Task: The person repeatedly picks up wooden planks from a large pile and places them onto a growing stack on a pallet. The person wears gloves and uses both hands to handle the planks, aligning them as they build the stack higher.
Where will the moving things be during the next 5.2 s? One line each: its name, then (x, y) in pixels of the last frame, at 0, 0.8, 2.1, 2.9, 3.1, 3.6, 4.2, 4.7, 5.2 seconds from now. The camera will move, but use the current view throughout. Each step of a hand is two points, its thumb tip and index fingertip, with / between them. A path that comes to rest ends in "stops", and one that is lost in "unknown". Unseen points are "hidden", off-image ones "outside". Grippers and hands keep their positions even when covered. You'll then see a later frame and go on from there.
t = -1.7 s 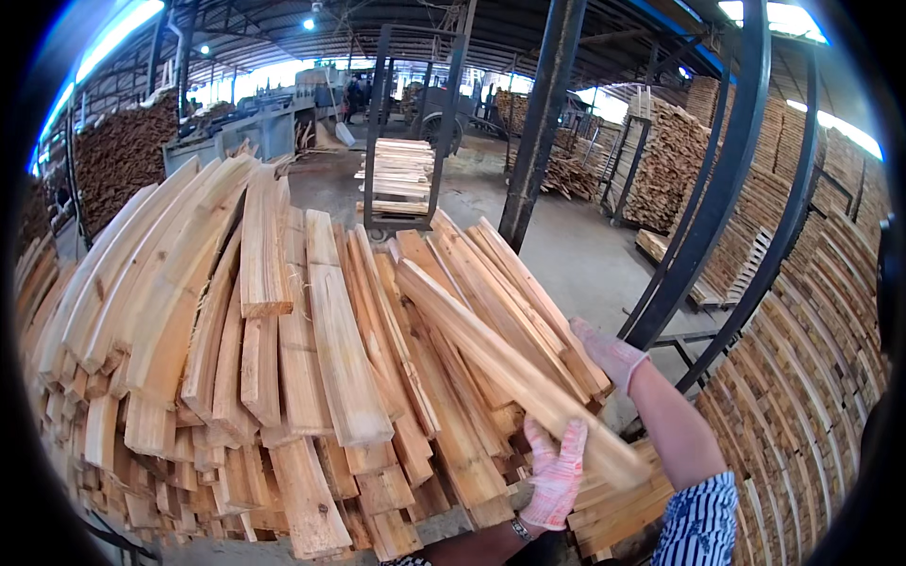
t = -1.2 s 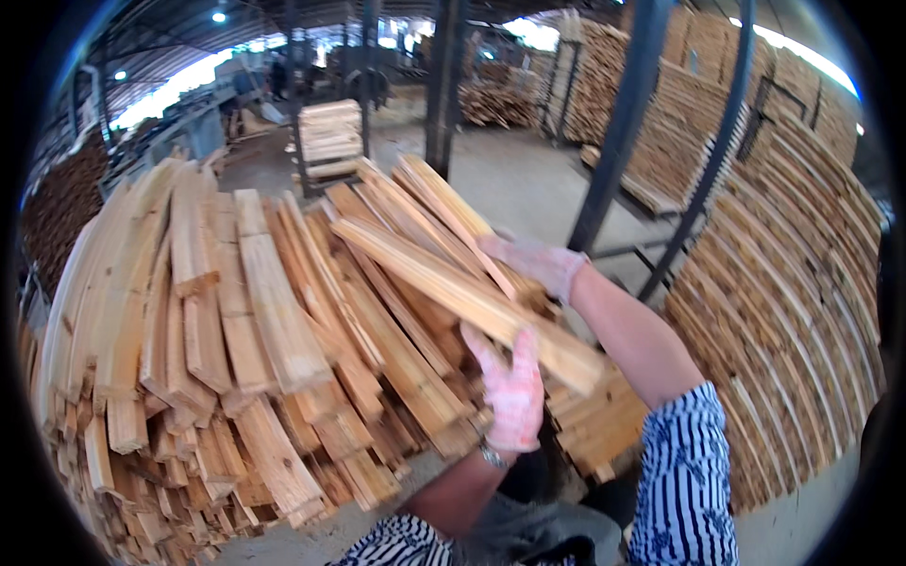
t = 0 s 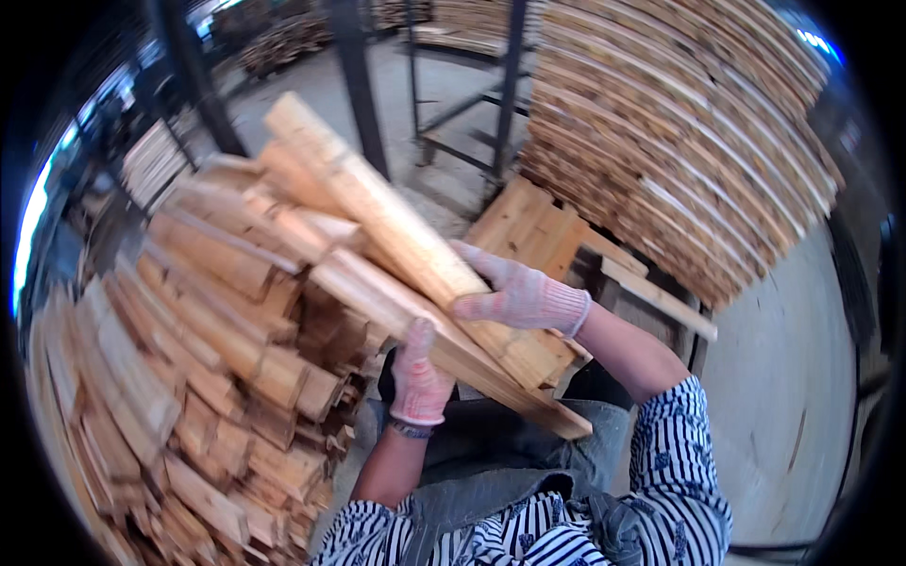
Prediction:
bundle of wooden planks: (418, 283) (485, 181) (613, 301) (590, 313) (584, 309) (571, 303) (597, 321) (567, 297) (565, 312)
left hand: (413, 322)/(430, 304) (511, 228)/(486, 181) (614, 278)/(611, 286) (574, 297)/(559, 261) (550, 291)/(548, 254) (523, 299)/(522, 264) (530, 300)/(525, 268) stops
right hand: (455, 315)/(444, 248) (533, 279)/(554, 193) (624, 294)/(644, 292) (626, 334)/(646, 317) (598, 312)/(622, 296) (567, 290)/(586, 294) (628, 341)/(646, 334) (576, 288)/(596, 290) (584, 306)/(591, 308)

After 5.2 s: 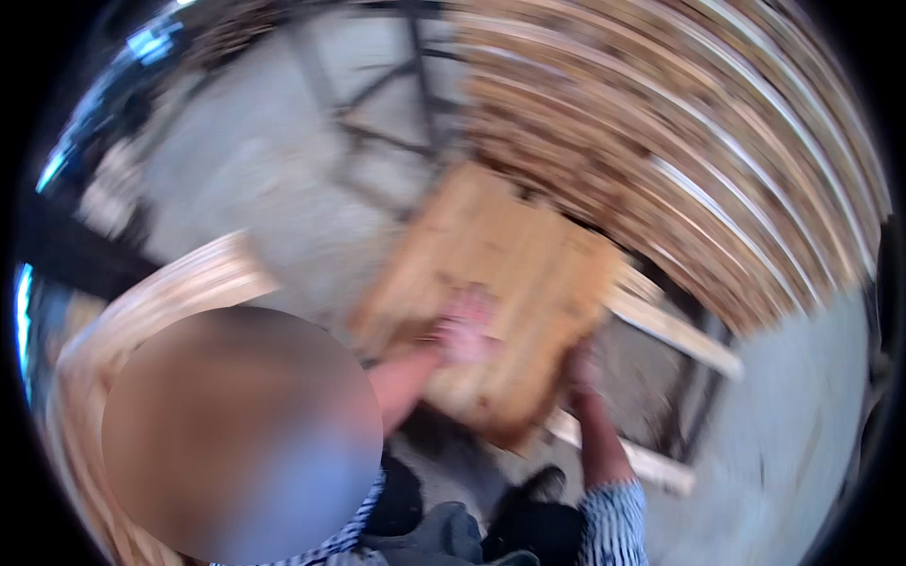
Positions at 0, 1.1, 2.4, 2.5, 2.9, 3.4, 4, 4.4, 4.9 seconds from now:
bundle of wooden planks: hidden hidden hidden hidden hidden hidden outside (144, 558) hidden
single wooden plank: (149, 304) (94, 334) (67, 393) stops
right hand: (577, 336)/(589, 331) (206, 424)/(185, 326) unknown

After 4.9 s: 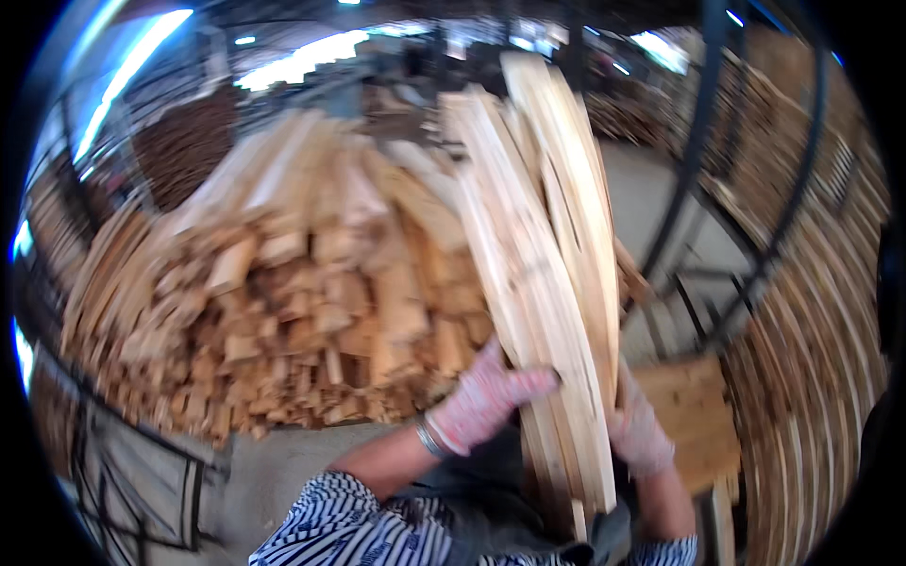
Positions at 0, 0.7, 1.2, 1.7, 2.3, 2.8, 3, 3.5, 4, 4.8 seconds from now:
bundle of wooden planks: (545, 283) (758, 327) (726, 373) (754, 385) (740, 445) (703, 450) (701, 450) (699, 442) (706, 463) (705, 473)
left hand: (555, 376)/(546, 325) (690, 372)/(698, 352) (672, 427)/(693, 382) (697, 424)/(709, 405) (712, 449)/(707, 446) (673, 459)/(667, 427) (678, 454)/(667, 432) (678, 450)/(664, 435) (681, 456)/(669, 435) (675, 450)/(660, 433)
right hand: (579, 417)/(601, 347) (699, 408)/(751, 389) (669, 430)/(706, 414) (691, 436)/(713, 427) outside outside outside (678, 559)/(703, 559) (686, 491)/(704, 494) (690, 498)/(702, 507)

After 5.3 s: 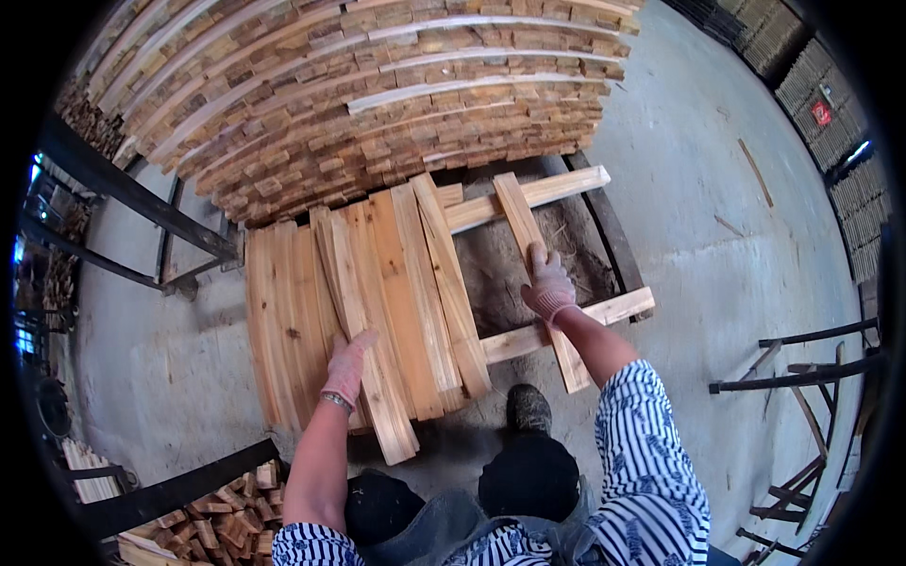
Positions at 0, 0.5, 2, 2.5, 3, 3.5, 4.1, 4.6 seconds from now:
bundle of wooden planks: (432, 297) (421, 302) (484, 277) (473, 260) stops
left hand: (366, 333)/(352, 331) (368, 335)/(360, 328) (413, 372)/(382, 329) (468, 438)/(446, 401) outside unknown
right hand: (523, 285)/(538, 247) (456, 279)/(467, 255) (519, 248)/(532, 228) (501, 247)/(517, 227) (288, 457)/(262, 427) unknown

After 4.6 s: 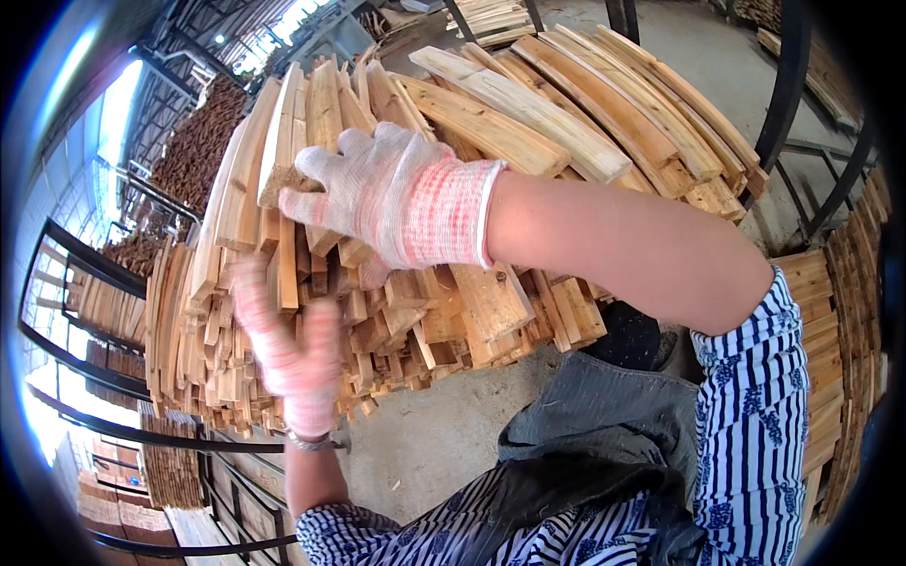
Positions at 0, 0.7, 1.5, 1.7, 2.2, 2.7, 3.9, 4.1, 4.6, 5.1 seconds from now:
bundle of wooden planks: (319, 149) (332, 135) (347, 128) (420, 161) (522, 227) (564, 252) (821, 341) (839, 355) (793, 412) (759, 401)
left hand: (301, 298)/(245, 258) (306, 207)/(262, 167) (275, 120)/(314, 113) (308, 222)/(335, 169) (541, 368)/(478, 288) (597, 398)/(602, 352) (802, 400)/(817, 373) (835, 406)/(844, 378) (827, 382)/(821, 382) (790, 382)/(775, 360)
right hand: (375, 268)/(307, 200) (422, 211)/(380, 144) (318, 119)/(350, 125) (412, 147)/(425, 142) (602, 294)/(598, 214) (689, 434)/(713, 297) (805, 421)/(838, 421) (828, 419)/(845, 420) (826, 443)/(821, 430) (789, 427)/(807, 438)

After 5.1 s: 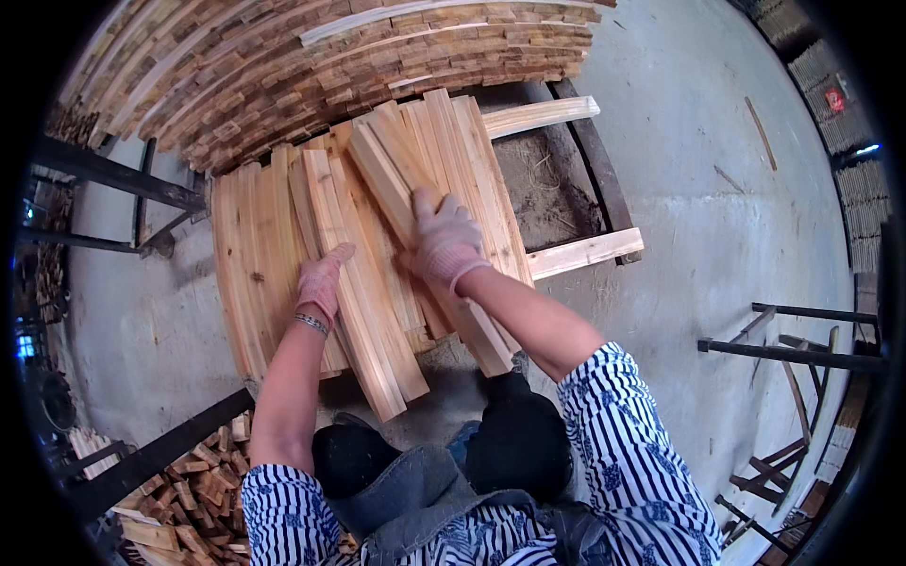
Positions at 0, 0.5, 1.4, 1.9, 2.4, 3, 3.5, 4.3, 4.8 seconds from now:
bundle of wooden planks: (389, 262) (386, 261) (391, 256) (384, 266) (380, 265) (445, 242) (347, 277) (388, 265) (402, 231)
left hand: (350, 249)/(334, 258) (347, 246)/(327, 255) (347, 254)/(316, 264) (353, 245)/(328, 254) (355, 241)/(328, 251) (343, 251)/(319, 255) (341, 251)/(333, 256) (361, 249)/(344, 243) (397, 243)/(384, 225)
right hand: (406, 253)/(427, 194) (404, 239)/(441, 204) (510, 183)/(519, 158) (417, 230)/(443, 202) (393, 251)/(419, 208) (531, 186)/(548, 159) (529, 189)/(557, 171) (414, 248)/(422, 243) (395, 242)/(423, 208)

